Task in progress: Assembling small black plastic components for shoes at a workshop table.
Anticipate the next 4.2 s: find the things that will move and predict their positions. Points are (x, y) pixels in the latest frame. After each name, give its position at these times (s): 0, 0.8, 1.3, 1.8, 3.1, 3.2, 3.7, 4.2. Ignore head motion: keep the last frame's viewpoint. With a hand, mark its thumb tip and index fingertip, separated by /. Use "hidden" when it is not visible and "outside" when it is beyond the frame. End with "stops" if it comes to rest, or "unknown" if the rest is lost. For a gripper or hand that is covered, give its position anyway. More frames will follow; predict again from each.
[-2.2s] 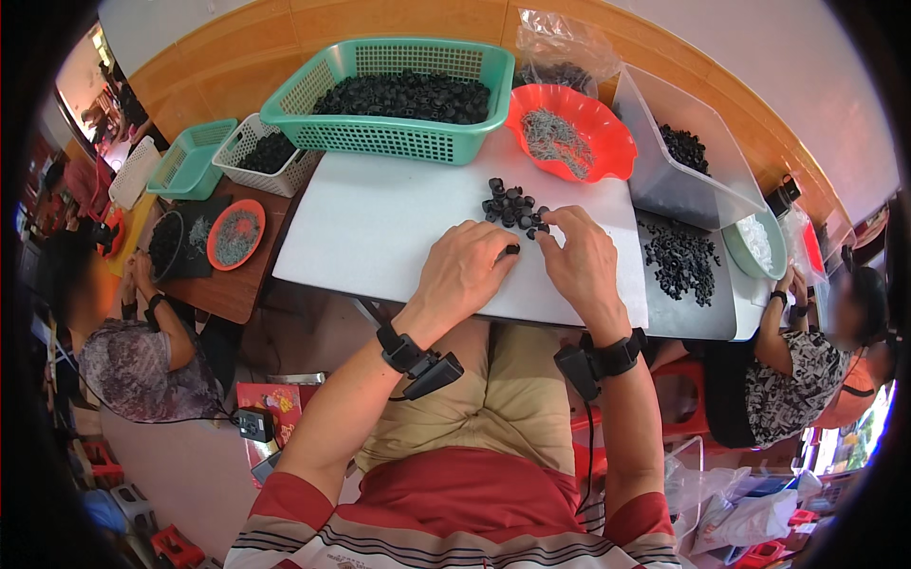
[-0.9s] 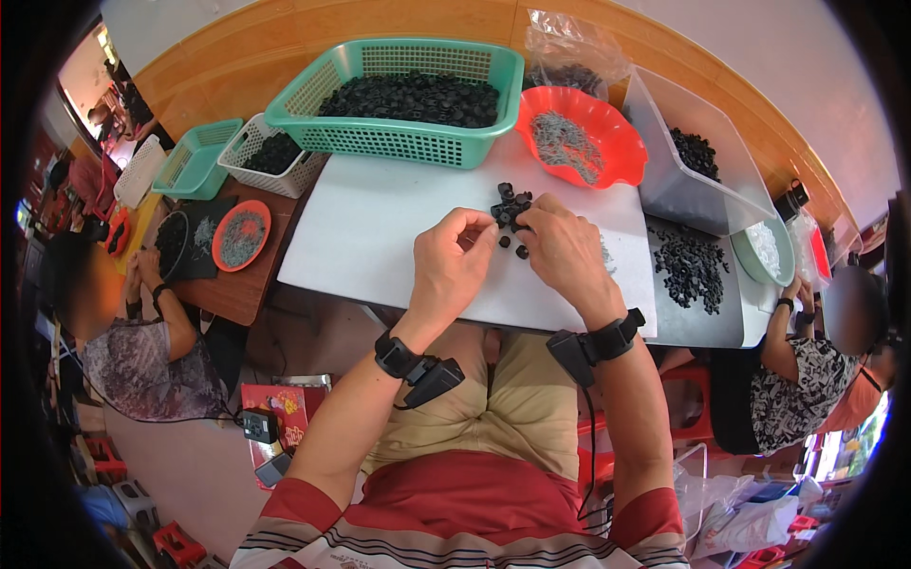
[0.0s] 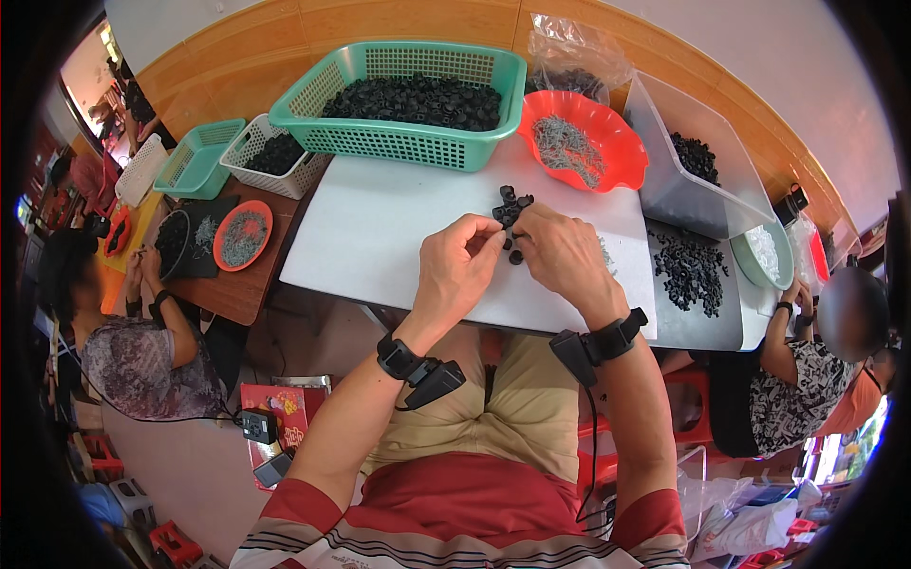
black round plastic cap: (508, 232) (517, 237) (519, 250) (524, 263) (492, 274) stops
small black plastic insert: hidden hidden hidden (528, 264) (541, 296) (540, 300) (533, 328) (530, 322)
left hand: (500, 236)/(496, 233) (515, 240)/(512, 225) (512, 247)/(514, 240) (518, 262)/(516, 253) (486, 282)/(488, 265) (489, 283)/(492, 266) (524, 326)/(523, 311) (525, 331)/(523, 319)
right hand: (530, 240)/(526, 234) (526, 250)/(524, 232) (521, 263)/(522, 242) (529, 274)/(527, 253) (542, 310)/(544, 290) (540, 313)/(542, 294) (532, 337)/(530, 316) (624, 276)/(624, 266)

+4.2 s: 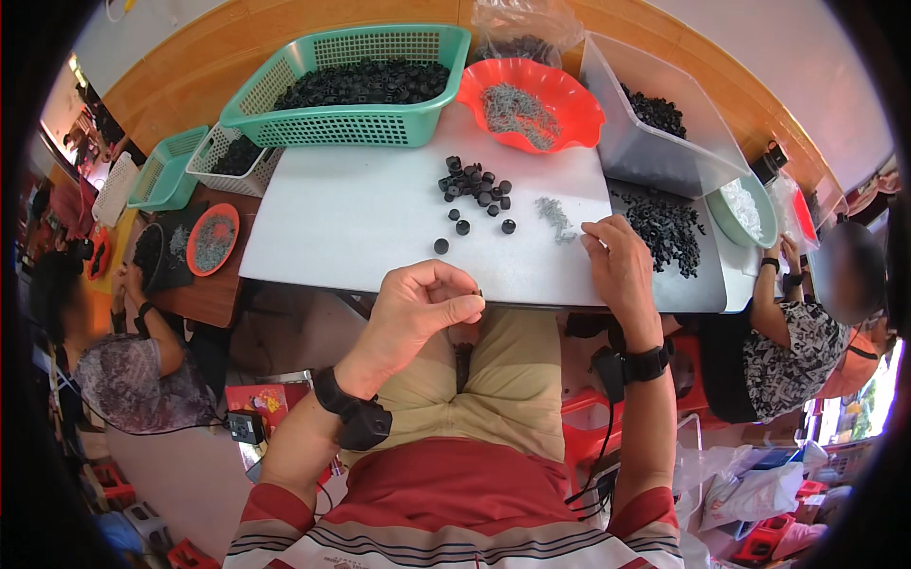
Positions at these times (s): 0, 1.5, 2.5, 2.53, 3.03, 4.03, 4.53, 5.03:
small black plastic insert: (480, 293) (499, 306) (497, 310) (497, 310) (502, 315) (525, 307) (536, 303) (536, 303)
small grey pin: hidden (507, 300) (497, 306) (497, 306) hidden hidden (526, 296) (526, 297)
left hand: (476, 303)/(473, 291) (479, 305)/(491, 291) (479, 311)/(490, 301) (479, 311)/(490, 302) (482, 311)/(497, 297) (489, 313)/(497, 301) (446, 257)/(434, 236) (440, 258)/(435, 250)
right hand: (586, 239)/(585, 229) (512, 301)/(518, 290) (496, 325)/(502, 299) (495, 329)/(501, 299) (495, 331)/(496, 298) (500, 322)/(511, 306) (523, 309)/(542, 293) (525, 311)/(541, 295)

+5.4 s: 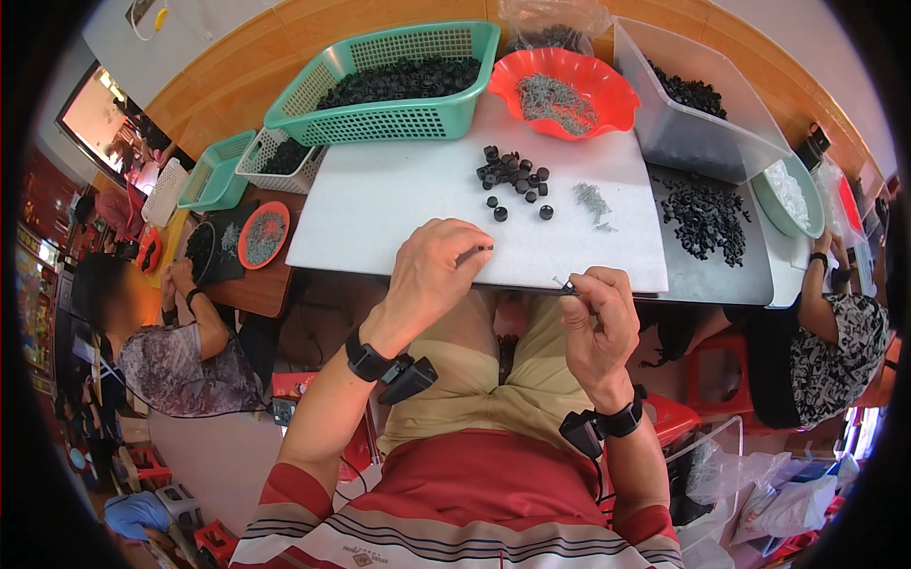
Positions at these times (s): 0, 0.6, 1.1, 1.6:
small black plastic insert: (569, 287) (567, 288) (551, 277) (530, 262)
small grey pin: (558, 282) (557, 282) (541, 271) (521, 265)
right hand: (559, 298)/(573, 280) (558, 298)/(573, 279) (544, 287)/(558, 267) (523, 273)/(536, 252)

